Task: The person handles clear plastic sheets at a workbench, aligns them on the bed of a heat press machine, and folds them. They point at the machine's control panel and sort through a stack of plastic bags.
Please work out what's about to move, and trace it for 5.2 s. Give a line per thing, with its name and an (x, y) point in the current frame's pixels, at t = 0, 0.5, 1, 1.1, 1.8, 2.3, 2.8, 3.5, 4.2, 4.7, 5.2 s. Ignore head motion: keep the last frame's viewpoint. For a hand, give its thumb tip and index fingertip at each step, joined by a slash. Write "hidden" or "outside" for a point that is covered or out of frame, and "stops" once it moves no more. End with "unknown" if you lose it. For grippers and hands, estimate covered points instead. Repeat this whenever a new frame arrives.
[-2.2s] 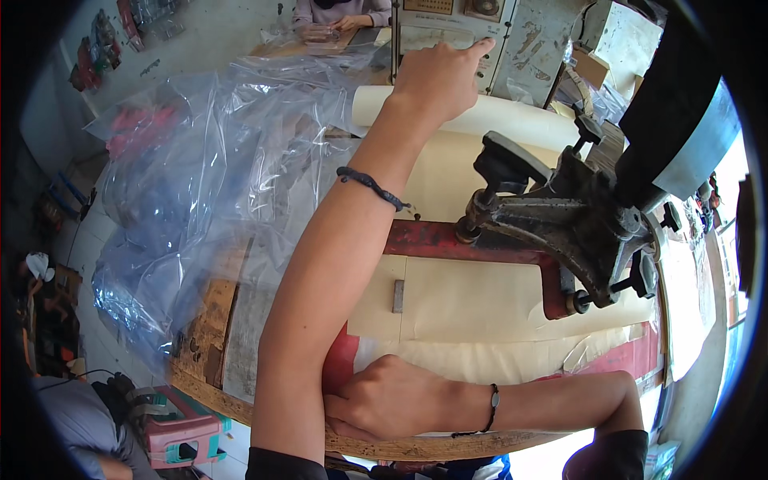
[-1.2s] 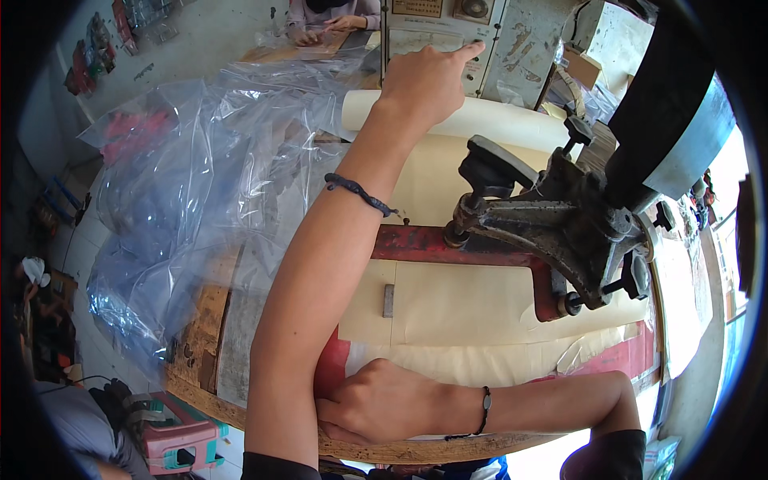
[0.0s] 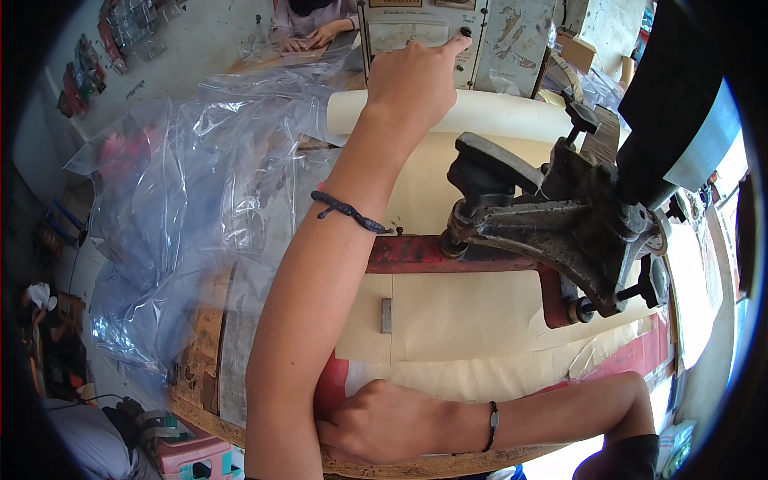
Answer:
clear plastic bag: (174, 186) (174, 186) (174, 186) (174, 186) (174, 186) (174, 186) (174, 186) (174, 186) hidden (609, 462) (598, 395)
left hand: (438, 77)/(464, 41) (440, 78)/(464, 42) (444, 78)/(462, 43) (442, 77)/(459, 42) (430, 65)/(416, 11) (428, 72)/(412, 22) (415, 72)/(402, 21) (226, 245)/(163, 209) unknown
right hand: (339, 440)/(352, 430) (335, 443)/(349, 428) (335, 437)/(344, 422) (336, 437)/(343, 422) (335, 437)/(346, 423) (335, 437)/(346, 422) (334, 436)/(341, 417) (331, 421)/(342, 413) unknown

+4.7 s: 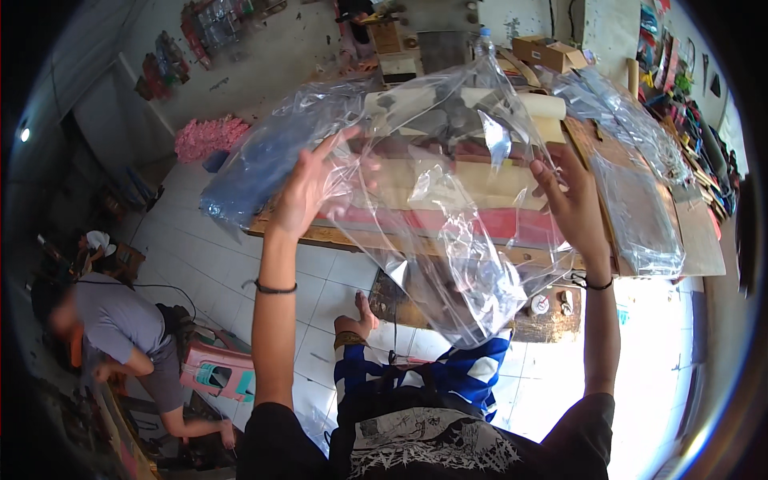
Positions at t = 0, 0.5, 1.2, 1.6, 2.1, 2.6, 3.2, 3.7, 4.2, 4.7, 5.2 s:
clear plastic bag: (444, 198) (493, 232) (486, 254) (496, 256) (512, 258) (527, 366) (533, 377) (529, 372) (535, 363) (556, 353) (428, 256)
left hand: (298, 147)/(355, 129) (430, 224)/(406, 189) (413, 210)/(402, 224) (409, 216)/(405, 227) (431, 182)/(417, 159) (493, 185)/(474, 159) (542, 196)/(525, 167) (555, 197)/(552, 175) (553, 198)/(545, 171) (561, 205)/(564, 203) (372, 246)/(376, 223)
right hand: (529, 169)/(533, 157) (552, 222)/(562, 217) (551, 253)/(561, 261) (572, 265)/(576, 274) (586, 262)/(589, 278) (588, 414)/(588, 421) (585, 430)/(585, 434) (600, 423)/(589, 426) (596, 417)/(591, 410) (633, 399)/(633, 386) (516, 262)/(521, 269)

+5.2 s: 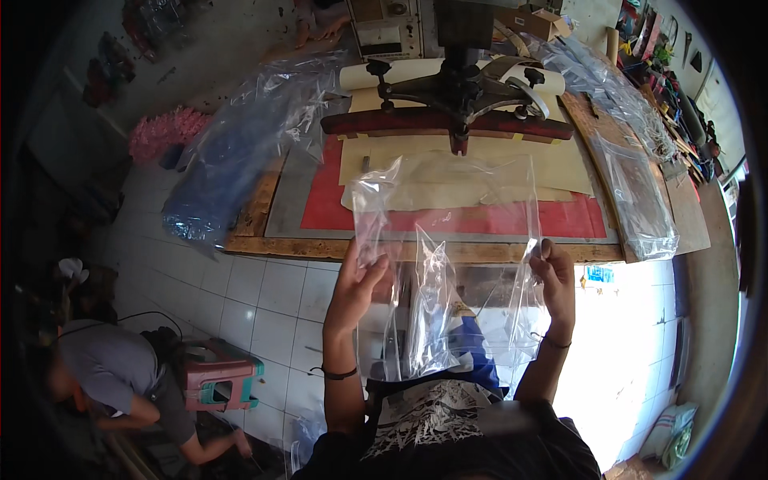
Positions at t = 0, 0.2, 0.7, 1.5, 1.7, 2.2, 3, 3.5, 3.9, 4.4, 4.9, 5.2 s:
clear plastic bag: (446, 264) (423, 276) (422, 283) (443, 285) (417, 241) (416, 242) (426, 249) (405, 240) (414, 235) (416, 240) (423, 239) (414, 246)
left hand: (385, 263)/(380, 228) (356, 276)/(352, 259) (344, 283)/(354, 277) (369, 312)/(372, 302) (329, 248)/(347, 244) (335, 288)/(335, 260) (382, 336)/(338, 303) (346, 315)/(337, 300) (349, 319)/(346, 305) (331, 316)/(346, 323) (346, 324)/(398, 348) (352, 342)/(372, 327)
right hand: (537, 262)/(542, 268) (508, 274)/(517, 284) (504, 297)/(512, 269) (577, 278)/(562, 297) (519, 337)/(512, 338) (456, 360)/(452, 345) (501, 357)/(511, 346) (457, 330)/(447, 311) (454, 296)/(483, 256) (474, 275)/(482, 244) (461, 272)/(464, 248) (487, 278)/(499, 235)

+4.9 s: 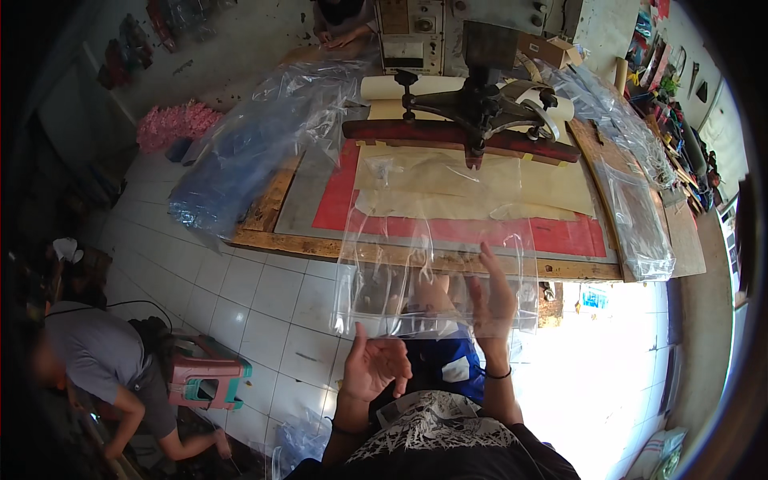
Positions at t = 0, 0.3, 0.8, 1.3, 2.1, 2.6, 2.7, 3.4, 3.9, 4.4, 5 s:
clear plastic bag: (438, 246) (430, 251) (425, 253) (447, 261) (462, 275) (455, 302) (480, 304) (474, 323) (445, 297) (454, 309) (440, 303)
left hand: (353, 325)/(406, 351) (359, 343)/(380, 329) (428, 302)/(420, 264) (377, 298)/(359, 256) (398, 302)/(374, 259) (409, 314)/(379, 254) (458, 341)/(444, 269) (444, 398)/(453, 292) (316, 334)/(318, 247) (395, 327)/(370, 243) (365, 337)/(439, 228)
right hand: (473, 281)/(477, 257) (500, 286)/(511, 247) (503, 285)/(499, 248) (516, 284)/(528, 249) (528, 293)/(542, 260) (508, 314)/(521, 274) (468, 324)/(474, 283) (510, 301)/(520, 264) (535, 306)/(540, 276) (552, 293)/(564, 242) (482, 293)/(510, 240)

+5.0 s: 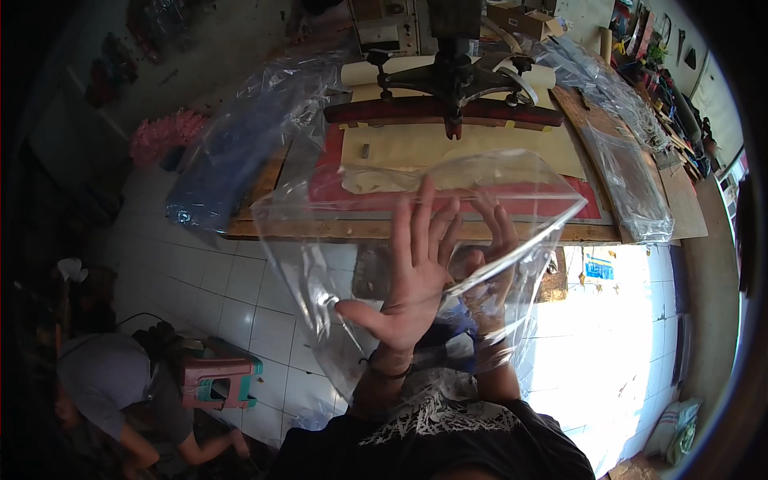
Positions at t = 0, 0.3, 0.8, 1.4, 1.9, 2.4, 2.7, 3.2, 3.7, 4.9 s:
clear plastic bag: (420, 264) (406, 265) (447, 257) (432, 258) (429, 261) (435, 263) (442, 261) (446, 263) (446, 242) (453, 241)
left hand: (346, 300)/(411, 190) (289, 329)/(297, 198) (376, 251)/(369, 178) (321, 247)/(298, 185) (332, 246)/(321, 187) (359, 229)/(344, 180) (350, 226)/(331, 183) (357, 219)/(343, 178) (400, 186)/(390, 170) (411, 159)/(407, 146)
right hand: (464, 254)/(487, 199) (498, 259)/(523, 200) (467, 214)/(470, 188) (536, 226)/(542, 172) (505, 231)/(547, 176) (535, 223)/(548, 182) (549, 226)/(544, 186) (559, 237)/(549, 180) (497, 194)/(495, 173) (459, 198)/(473, 174)

